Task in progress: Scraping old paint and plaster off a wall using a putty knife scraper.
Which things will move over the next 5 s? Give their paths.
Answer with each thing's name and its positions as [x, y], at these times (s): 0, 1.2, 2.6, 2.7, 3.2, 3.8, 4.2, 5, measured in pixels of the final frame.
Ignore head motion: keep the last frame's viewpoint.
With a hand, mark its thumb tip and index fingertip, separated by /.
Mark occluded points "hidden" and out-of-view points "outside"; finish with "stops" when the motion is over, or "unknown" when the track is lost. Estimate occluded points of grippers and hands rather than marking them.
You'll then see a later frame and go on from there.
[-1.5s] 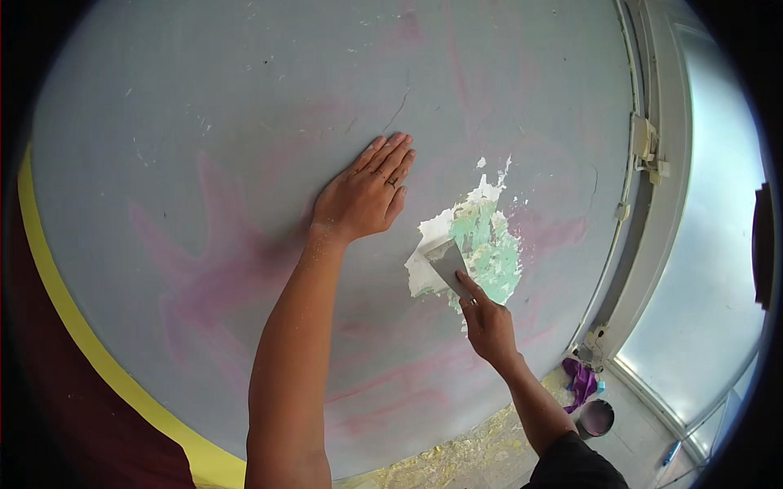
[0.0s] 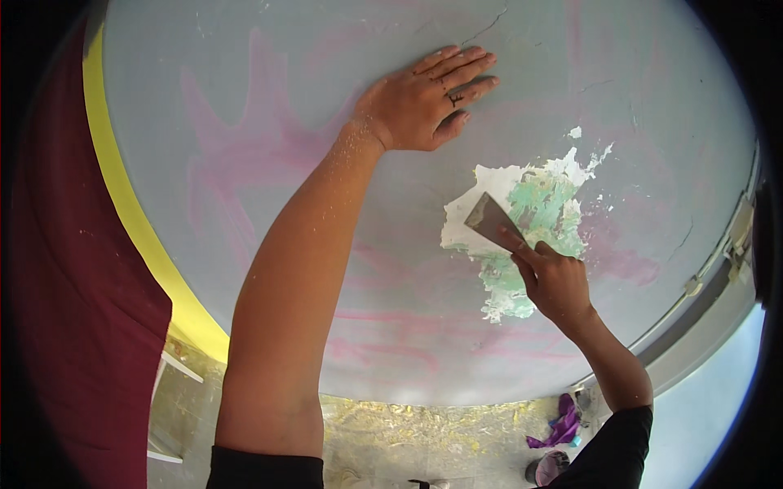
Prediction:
metal putty knife: [502, 230] [502, 212] [498, 213] [498, 208] [496, 218] [490, 215] [468, 174] [532, 360]
right hand: [520, 260]/[506, 229] [515, 244]/[502, 209] [512, 247]/[497, 211] [519, 245]/[501, 207] [503, 252]/[496, 216] [497, 250]/[489, 213] [485, 210]/[468, 170] [523, 374]/[532, 358]

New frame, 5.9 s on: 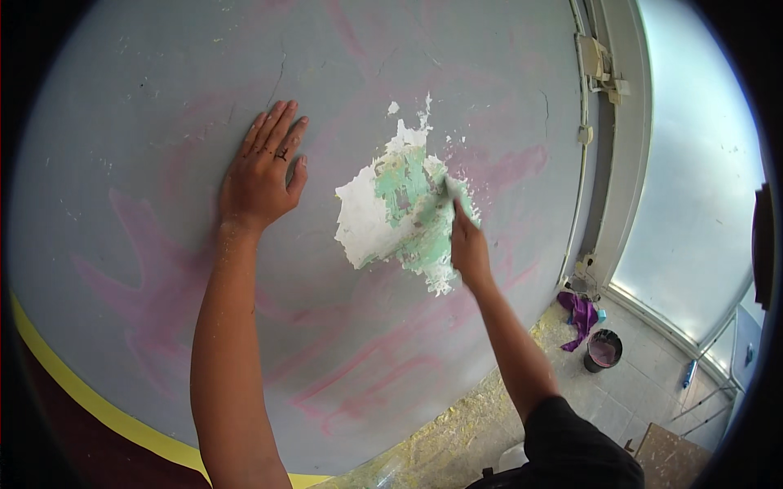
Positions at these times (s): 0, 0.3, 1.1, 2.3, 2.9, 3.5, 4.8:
metal putty knife: [456, 202] [449, 210] [467, 212] [447, 198] [454, 191] [470, 161] [484, 267]
left hand: [293, 155]/[306, 117] [290, 162]/[298, 126] [290, 156]/[301, 120] [290, 152]/[303, 117] [282, 150]/[301, 113] [280, 155]/[293, 116] [267, 150]/[289, 115]
right hand: [457, 219]/[457, 196] [450, 230]/[449, 209] [468, 234]/[465, 211] [450, 221]/[447, 200] [458, 215]/[455, 192] [471, 180]/[471, 161] [485, 279]/[485, 259]

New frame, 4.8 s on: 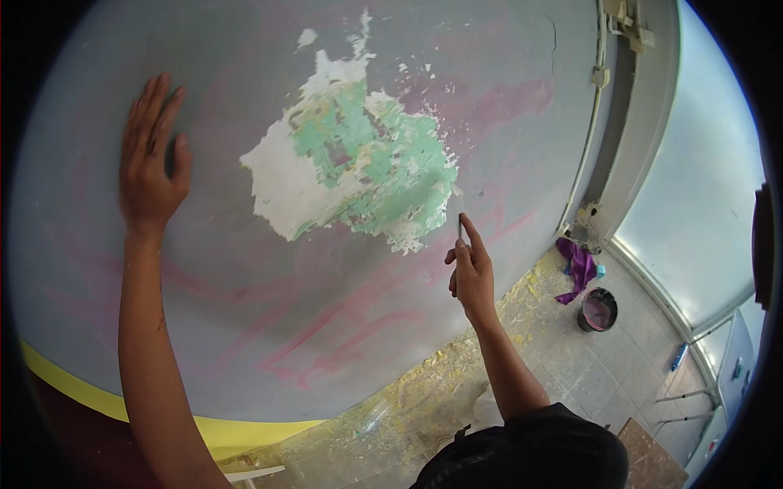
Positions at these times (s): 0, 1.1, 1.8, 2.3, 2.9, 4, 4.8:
metal putty knife: [461, 230] [445, 187] [459, 152] [439, 185] [443, 184] [445, 187] [457, 187]
left hand: [171, 130]/[182, 86] [297, 240]/[294, 211] [296, 237]/[296, 211] [295, 241]/[299, 217] [294, 243]/[302, 221] stops
right hand: [460, 246]/[463, 219] [434, 221]/[445, 193] [452, 188]/[464, 159] [434, 218]/[443, 186] [439, 213]/[450, 185] [439, 217]/[448, 187] [452, 220]/[462, 187]

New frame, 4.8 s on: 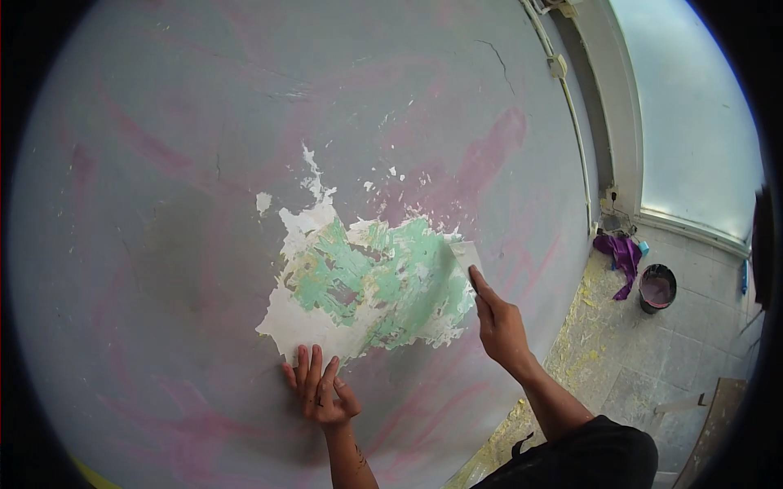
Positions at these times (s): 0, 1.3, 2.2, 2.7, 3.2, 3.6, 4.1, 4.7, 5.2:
metal putty knife: [471, 267] [457, 253] [455, 261] [450, 258] [452, 254] [445, 275] [449, 254] [455, 248] [489, 294]
left hand: [332, 379]/[332, 359] [335, 380]/[337, 361] [334, 380]/[335, 360] [333, 378]/[334, 358] [332, 376]/[334, 358] [336, 380]/[337, 361] [335, 378]/[337, 359] [333, 375]/[335, 357] [349, 375]/[349, 355]
right hand: [478, 300]/[476, 264] [468, 286]/[461, 253] [464, 290]/[457, 257] [459, 290]/[453, 255] [460, 287]/[455, 251] [454, 305]/[447, 269] [458, 288]/[453, 254] [463, 279]/[456, 247] [484, 310]/[489, 275]

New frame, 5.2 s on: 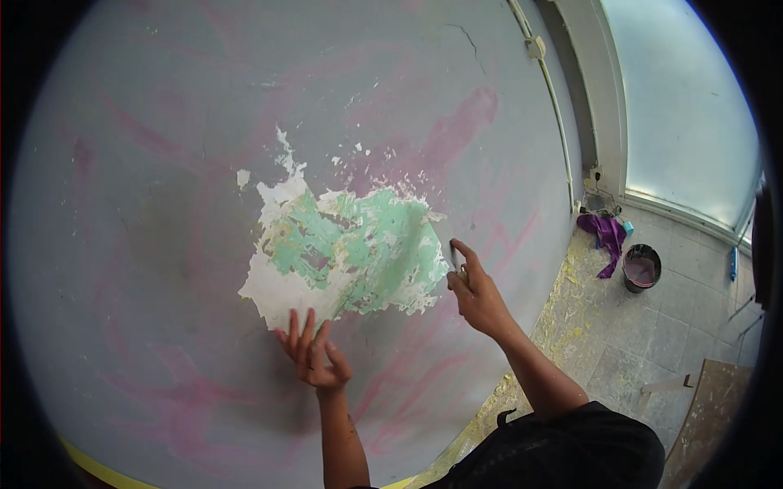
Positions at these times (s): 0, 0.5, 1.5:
metal putty knife: [456, 260] [474, 260] [430, 332]
left hand: [324, 338]/[324, 319] [397, 334]/[400, 324] [403, 372]/[403, 361]
right hand: [452, 276]/[456, 243] [470, 277]/[474, 246] [453, 338]/[443, 329]

